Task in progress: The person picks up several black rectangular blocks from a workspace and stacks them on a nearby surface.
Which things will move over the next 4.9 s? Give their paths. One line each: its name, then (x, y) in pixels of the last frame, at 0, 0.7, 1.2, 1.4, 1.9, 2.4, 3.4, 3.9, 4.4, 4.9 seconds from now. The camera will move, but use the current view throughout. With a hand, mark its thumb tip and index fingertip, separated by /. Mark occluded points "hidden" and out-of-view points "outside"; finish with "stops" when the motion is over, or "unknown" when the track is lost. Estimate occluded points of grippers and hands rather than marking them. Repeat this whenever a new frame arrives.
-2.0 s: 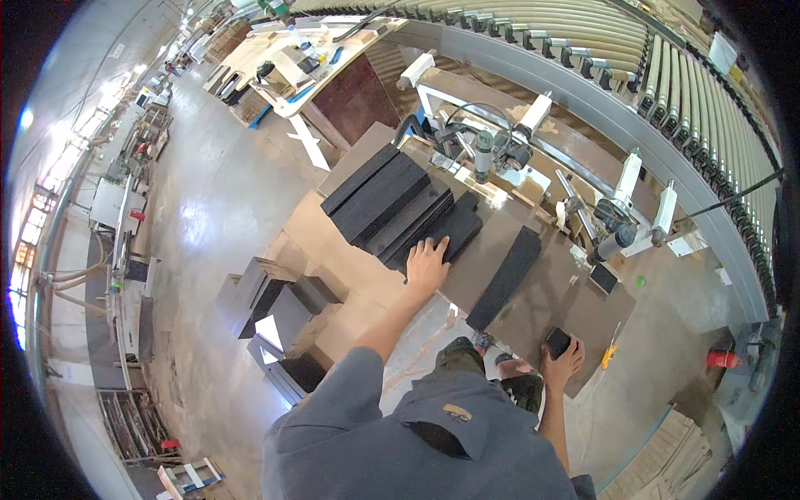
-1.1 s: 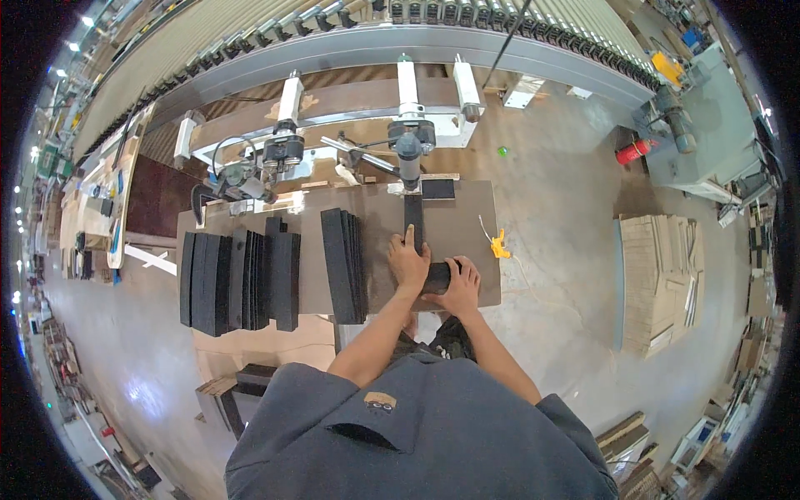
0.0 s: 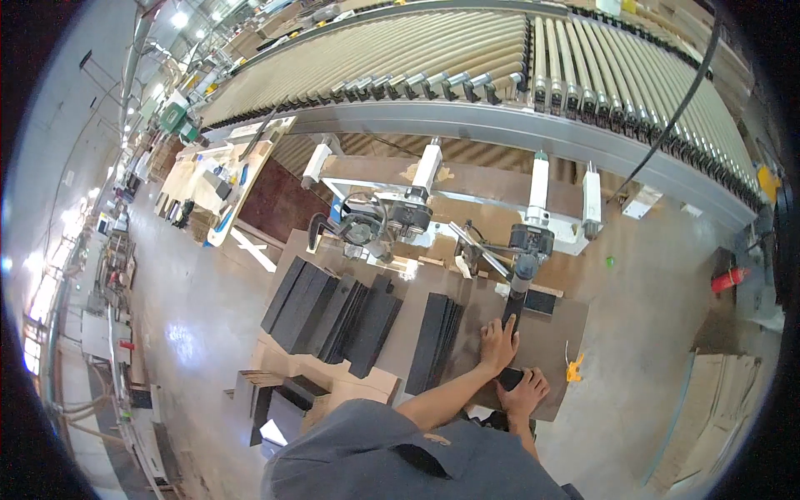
long black strip: (510, 322) (509, 325) (507, 326) (509, 326) (509, 327) (507, 326) (494, 339) (497, 328) stops
left hand: (515, 332)/(512, 313) (501, 364)/(499, 337) (501, 359)/(495, 331) (514, 344)/(499, 316) (516, 337)/(506, 307) (503, 346)/(496, 314) (501, 373)/(491, 341) (502, 358)/(494, 327) (507, 344)/(500, 316) (509, 343)/(508, 319)

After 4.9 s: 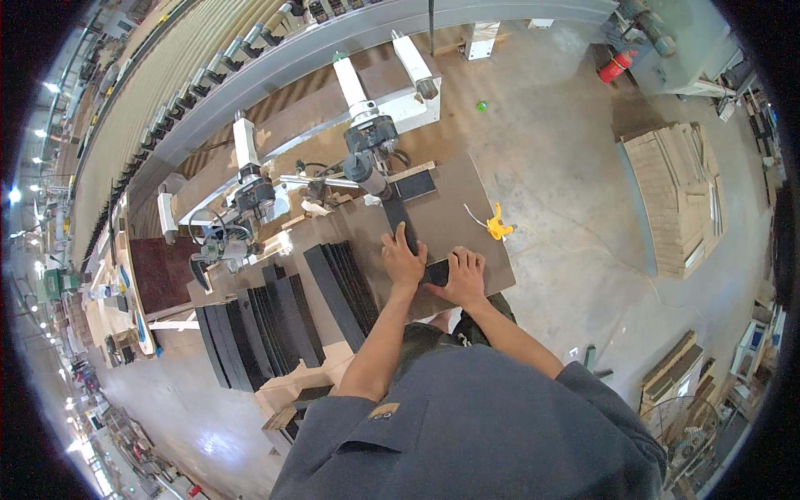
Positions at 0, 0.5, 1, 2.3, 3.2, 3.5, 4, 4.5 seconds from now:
long black strip: (402, 231) (404, 231) (401, 223) (413, 227) (344, 287) (350, 289) (350, 286) (337, 294)
left hand: (418, 241)/(401, 221) (421, 241)/(411, 228) (416, 234)/(405, 219) (422, 236)/(400, 219) (313, 267)/(307, 261) (314, 253)/(349, 251) (334, 297)/(367, 291) (308, 320)/(284, 311)
right hand: (427, 287)/(450, 255) (427, 284)/(450, 254) (425, 278)/(448, 245) (450, 279)/(453, 246) (362, 228)/(371, 233) (335, 236)/(328, 259) (370, 289)/(364, 289) (413, 287)/(427, 239)

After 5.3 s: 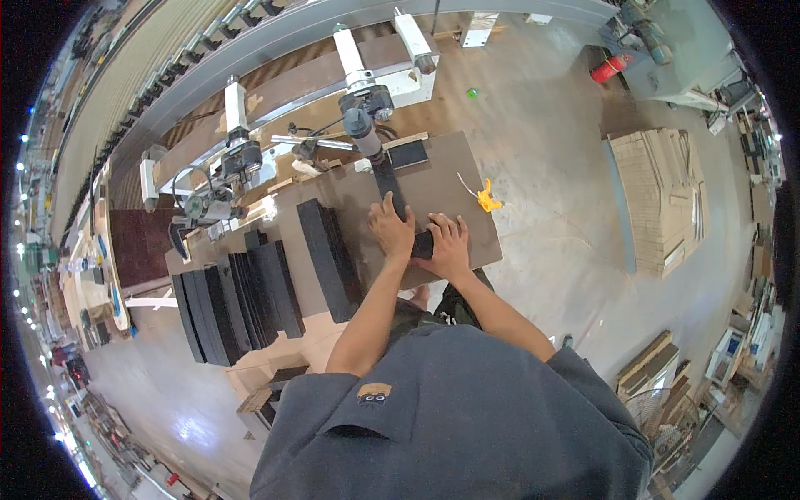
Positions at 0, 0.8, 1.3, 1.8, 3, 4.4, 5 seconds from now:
left hand: (407, 207)/(389, 192) (404, 204)/(393, 188) (405, 201)/(393, 187) (404, 200)/(394, 185) (413, 224)/(385, 199) (387, 204)/(369, 190) (390, 200)/(376, 181)
right hand: (411, 262)/(428, 225) (415, 258)/(429, 229) (413, 254)/(428, 226) (412, 254)/(429, 226) (433, 230)/(440, 215) (417, 267)/(429, 217) (411, 258)/(426, 221)

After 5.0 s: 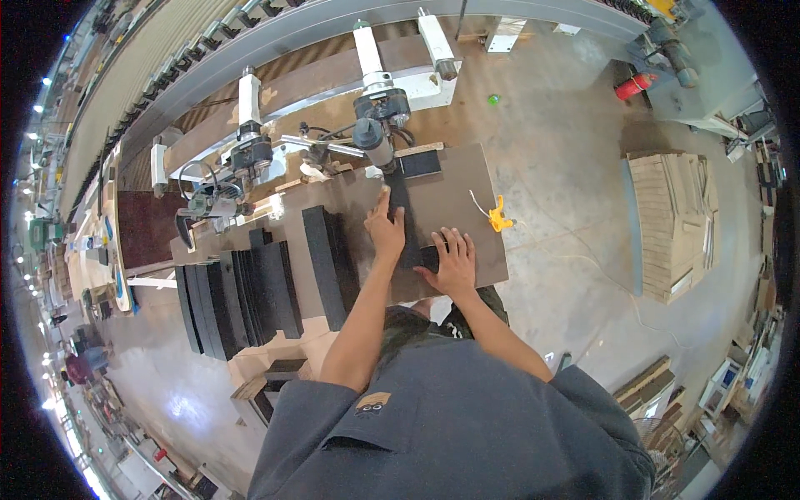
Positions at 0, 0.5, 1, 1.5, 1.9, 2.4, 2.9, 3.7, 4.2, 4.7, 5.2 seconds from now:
long black strip: (401, 215) (408, 214) (413, 211) (412, 209) (414, 206) (414, 209) (413, 207) (323, 260) (327, 272) stops
long black strip: (281, 290) (281, 290) (281, 290) (281, 290) (281, 290) (281, 290) (281, 290) (281, 290) (281, 290) (291, 277) (268, 281)
left hand: (400, 208)/(387, 187) (415, 243)/(406, 218) (424, 233)/(411, 205) (423, 229)/(409, 201) (423, 229)/(410, 200) (434, 221)/(410, 195) (429, 223)/(412, 194) (345, 294)/(323, 269) (301, 284)/(274, 280) (313, 295)/(289, 288) (303, 305)/(272, 301)
right hand: (416, 268)/(435, 232) (425, 268)/(440, 235) (433, 258)/(448, 229) (429, 253)/(446, 224) (432, 251)/(448, 223) (434, 257)/(449, 229) (443, 246)/(449, 229) stops

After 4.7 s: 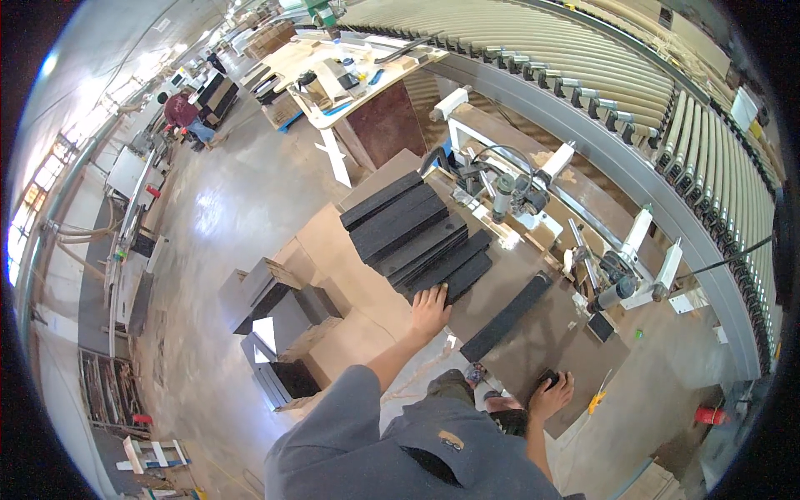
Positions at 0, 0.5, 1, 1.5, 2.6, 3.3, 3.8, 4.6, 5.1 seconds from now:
long black strip: (460, 282) (465, 269) (553, 341) (556, 334) (558, 336) (560, 335) (561, 335) (565, 330) (551, 367)
left hand: (449, 307)/(445, 284) (454, 308)/(441, 279) (542, 368)/(537, 345) (546, 355)/(547, 331) (554, 350)/(559, 339) (556, 349)/(562, 338) (559, 350)/(560, 324) (549, 355)/(555, 331) (552, 387)/(573, 354)

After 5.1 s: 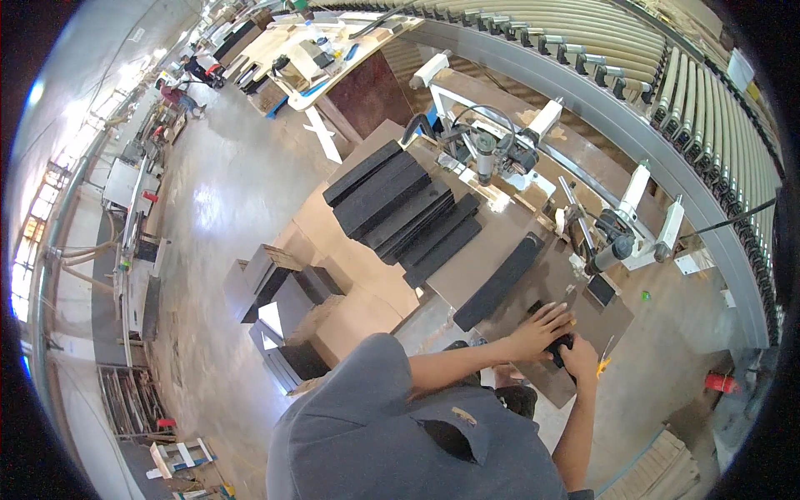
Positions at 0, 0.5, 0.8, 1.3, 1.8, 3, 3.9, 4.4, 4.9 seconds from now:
long black strip: (551, 332) (544, 310) (554, 299) (558, 297) (561, 299) (566, 296) (564, 294) (561, 311) (504, 266)
left hand: (553, 354)/(573, 319) (529, 331)/(524, 313) (548, 318)/(540, 297) (560, 309)/(560, 288) (561, 311)/(564, 296) (565, 308)/(566, 303) (551, 320)/(559, 304) (541, 344)/(546, 319) (484, 303)/(489, 278)
right hand: (562, 347)/(569, 339) (565, 333)/(583, 321) (541, 345)/(567, 336) (525, 341)/(552, 338) (529, 344)/(553, 341) (537, 342)/(560, 337) (537, 348)/(560, 339) stops

